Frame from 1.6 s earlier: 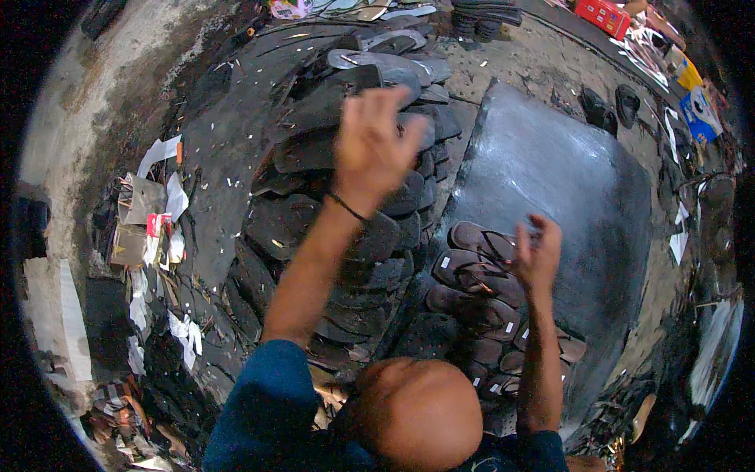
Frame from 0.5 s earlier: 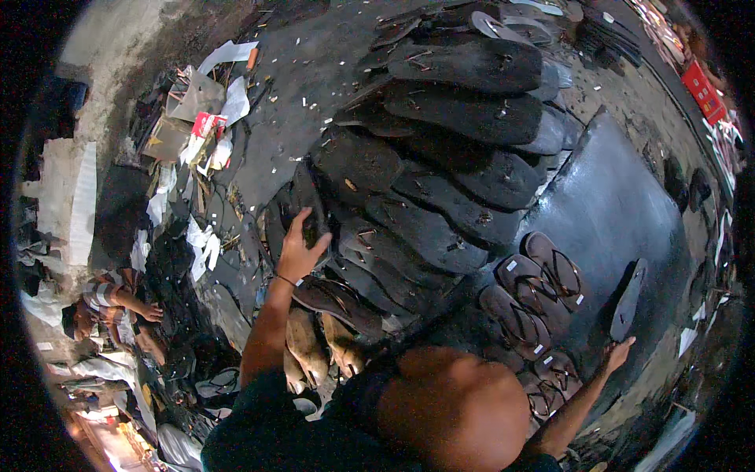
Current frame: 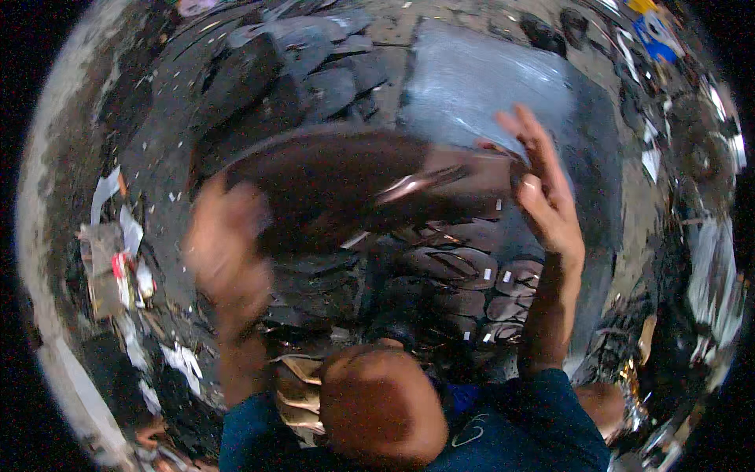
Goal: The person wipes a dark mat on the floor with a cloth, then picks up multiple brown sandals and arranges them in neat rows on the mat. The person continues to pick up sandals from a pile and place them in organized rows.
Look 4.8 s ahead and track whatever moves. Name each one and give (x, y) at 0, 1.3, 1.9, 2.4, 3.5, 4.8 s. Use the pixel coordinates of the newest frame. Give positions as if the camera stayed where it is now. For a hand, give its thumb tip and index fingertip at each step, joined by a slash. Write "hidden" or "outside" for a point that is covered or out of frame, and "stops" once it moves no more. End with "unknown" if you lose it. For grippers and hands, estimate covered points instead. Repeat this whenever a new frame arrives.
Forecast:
brown flip-flop sandal: (324, 186) (464, 156) stops
brown flip-flop sandal: (472, 177) (565, 172) (462, 126) (463, 129) (464, 122) (464, 122)
brown flip-flop sandal: hidden hidden hidden hidden (241, 103) outside
left hand: (218, 188)/(232, 165) (446, 68)/(445, 56) (433, 116)/(414, 102) (435, 115)/(427, 94) (151, 109)/(151, 91) (205, 56)/(205, 28)
right hand: (535, 171)/(527, 118) (566, 209)/(577, 184) (502, 132)/(513, 134) (508, 136)/(528, 133) (282, 118)/(310, 97) outside

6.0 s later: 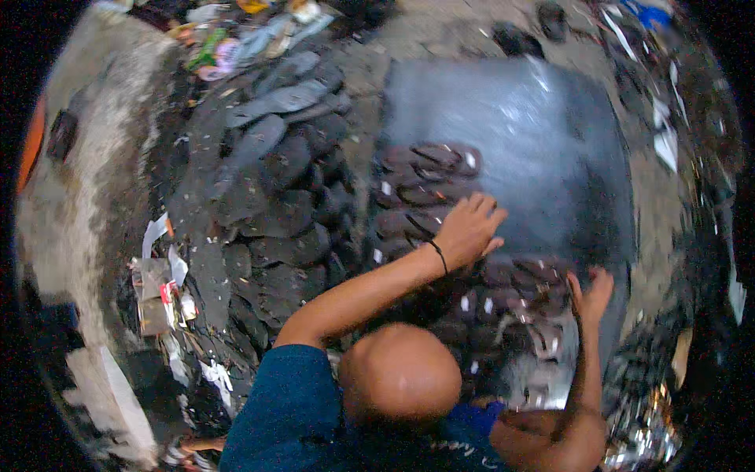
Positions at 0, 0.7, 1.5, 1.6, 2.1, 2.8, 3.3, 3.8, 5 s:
brown flip-flop sandal: hidden (340, 76) (523, 236) (524, 238) (525, 232) (517, 233) stops
brown flip-flop sandal: hidden hidden hidden hidden (239, 200) (222, 199) (514, 162) (531, 202) (531, 198)
left hand: (486, 230)/(487, 212) (344, 92)/(338, 67) (485, 232)/(468, 211) (487, 232)/(472, 213) (416, 200)/(423, 175) (244, 236)/(214, 194) (465, 173)/(463, 162) (488, 199)/(474, 185) (231, 104)/(226, 106)
right hand: (572, 278)/(592, 271) (550, 216)/(541, 195) (567, 236)/(575, 233) (567, 235)/(577, 234) (583, 238)/(600, 228) (529, 216)/(529, 180) (583, 163)/(574, 152) (570, 209)/(582, 208) (634, 190)/(635, 170)

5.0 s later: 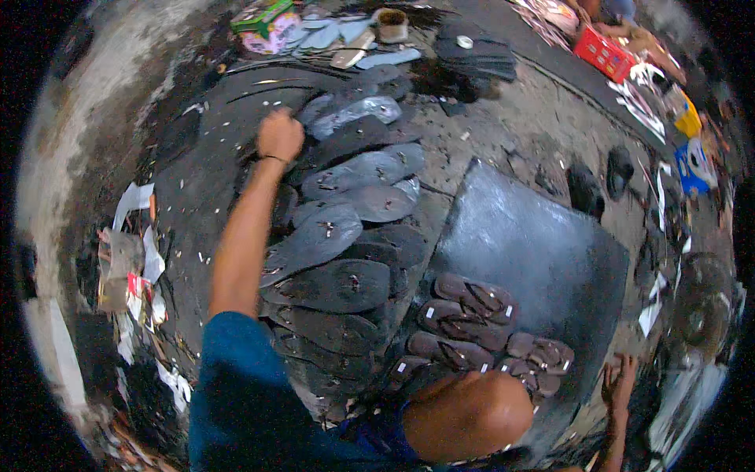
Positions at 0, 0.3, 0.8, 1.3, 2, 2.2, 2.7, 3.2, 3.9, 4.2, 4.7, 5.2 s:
brown flip-flop sandal: hidden (499, 176) (564, 321) (556, 321) (557, 315) stops
black slide sandal: (584, 189) (584, 189) hidden hidden (611, 138) (595, 146) stops
brown flip-flop sandal: hidden hidden hidden hidden hidden (351, 138) (351, 138) (331, 152) (506, 208) (504, 258) (490, 265) (488, 265)
left hand: (305, 123)/(295, 120) (441, 157)/(439, 126) (527, 310)/(516, 301) (513, 311)/(506, 297) (504, 337)/(505, 330) (536, 302)/(531, 294) (283, 304)/(288, 248) (384, 144)/(374, 124) (466, 191)/(452, 166) (469, 243)/(455, 229) (462, 254)/(446, 242) (427, 258)/(433, 224)
right hand: (615, 369)/(624, 356) (591, 312)/(615, 275) (579, 325)/(581, 321) (562, 334)/(579, 330) (610, 161)/(615, 151) (587, 170)/(590, 164) (591, 263)/(592, 258) (435, 215)/(432, 202) (552, 239)/(552, 222) (541, 271)/(536, 267) (524, 280)/(537, 280) (530, 274)/(547, 266)

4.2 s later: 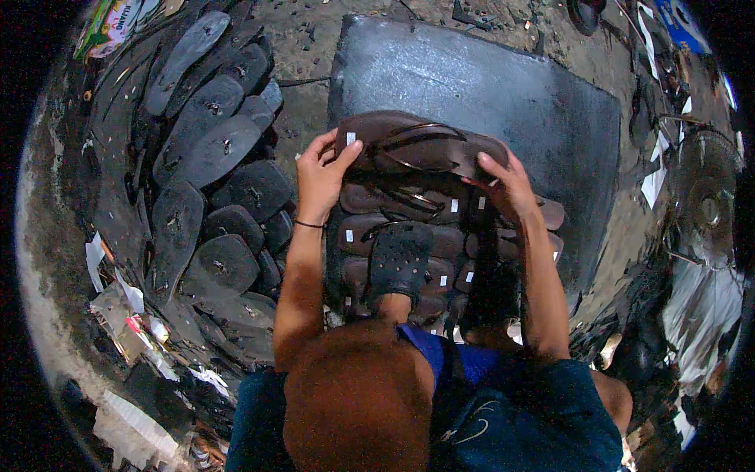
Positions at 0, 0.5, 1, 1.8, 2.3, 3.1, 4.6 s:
brown flip-flop sandal: (421, 145) (413, 151) (404, 157) stops
brown flip-flop sandal: hidden hidden hidden (411, 76) (420, 118) (415, 111) (435, 117)
brown flip-flop sandal: hidden hidden (191, 128) (191, 128) (191, 128) (143, 103) (421, 71)
left hand: (357, 144)/(339, 129) (365, 153)/(342, 142) (290, 203)/(275, 158) (351, 78)/(330, 60) (382, 109)/(354, 100) (152, 97)/(151, 105) (387, 78)/(378, 67)
right hand: (481, 154)/(476, 144) (467, 161)/(487, 155) (473, 151)/(495, 136) (473, 90)/(481, 77) (466, 121)/(488, 120) (429, 134)/(440, 112) (471, 73)/(490, 61)

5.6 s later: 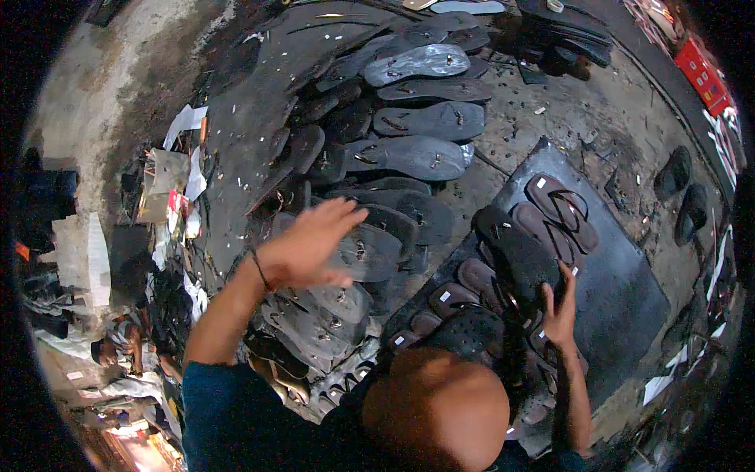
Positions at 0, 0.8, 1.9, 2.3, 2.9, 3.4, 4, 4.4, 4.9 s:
brown flip-flop sandal: (517, 254) hidden (512, 238) (556, 227) (594, 290) (591, 294) (595, 295) (605, 290) (605, 290)
brown flip-flop sandal: (354, 250) (628, 264) (577, 322) (584, 325) stops
left hand: (353, 254)/(365, 181) (574, 248)/(565, 226) (557, 301)/(568, 281) (551, 251)/(566, 227) (581, 265)/(574, 246) (574, 275)/(570, 250) (569, 278)/(573, 274) (410, 182)/(406, 175) (263, 229)/(261, 197)
right hand: (551, 283)/(565, 261) (654, 298)/(673, 246) (588, 339)/(598, 346) (597, 336)/(613, 329) (620, 317)/(616, 306) (611, 310)/(612, 303) (613, 321)/(623, 325) (621, 340)/(615, 344) (651, 288)/(652, 280)

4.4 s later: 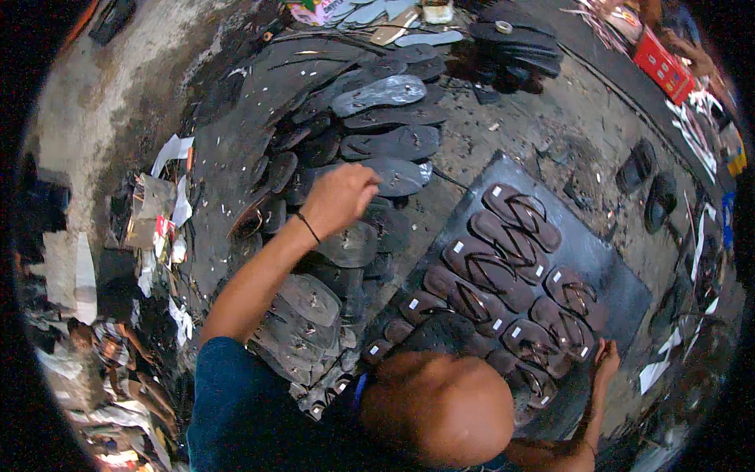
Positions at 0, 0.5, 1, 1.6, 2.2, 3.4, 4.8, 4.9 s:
brown flip-flop sandal: (254, 216) (250, 213) (342, 198) (622, 178) (582, 267) hidden hidden hidden
left hand: (374, 192)/(371, 187) (246, 240)/(246, 210) (352, 264)/(364, 241) (531, 159)/(544, 117) (563, 246)/(552, 226) (371, 257)/(345, 219) (637, 445)/(673, 408) (620, 462)/(653, 430)
right hand: (606, 341)/(601, 345) (628, 280)/(628, 272) (398, 254)/(371, 220) (688, 230)/(687, 206) (604, 288)/(611, 291) (413, 235)/(422, 218) unknown

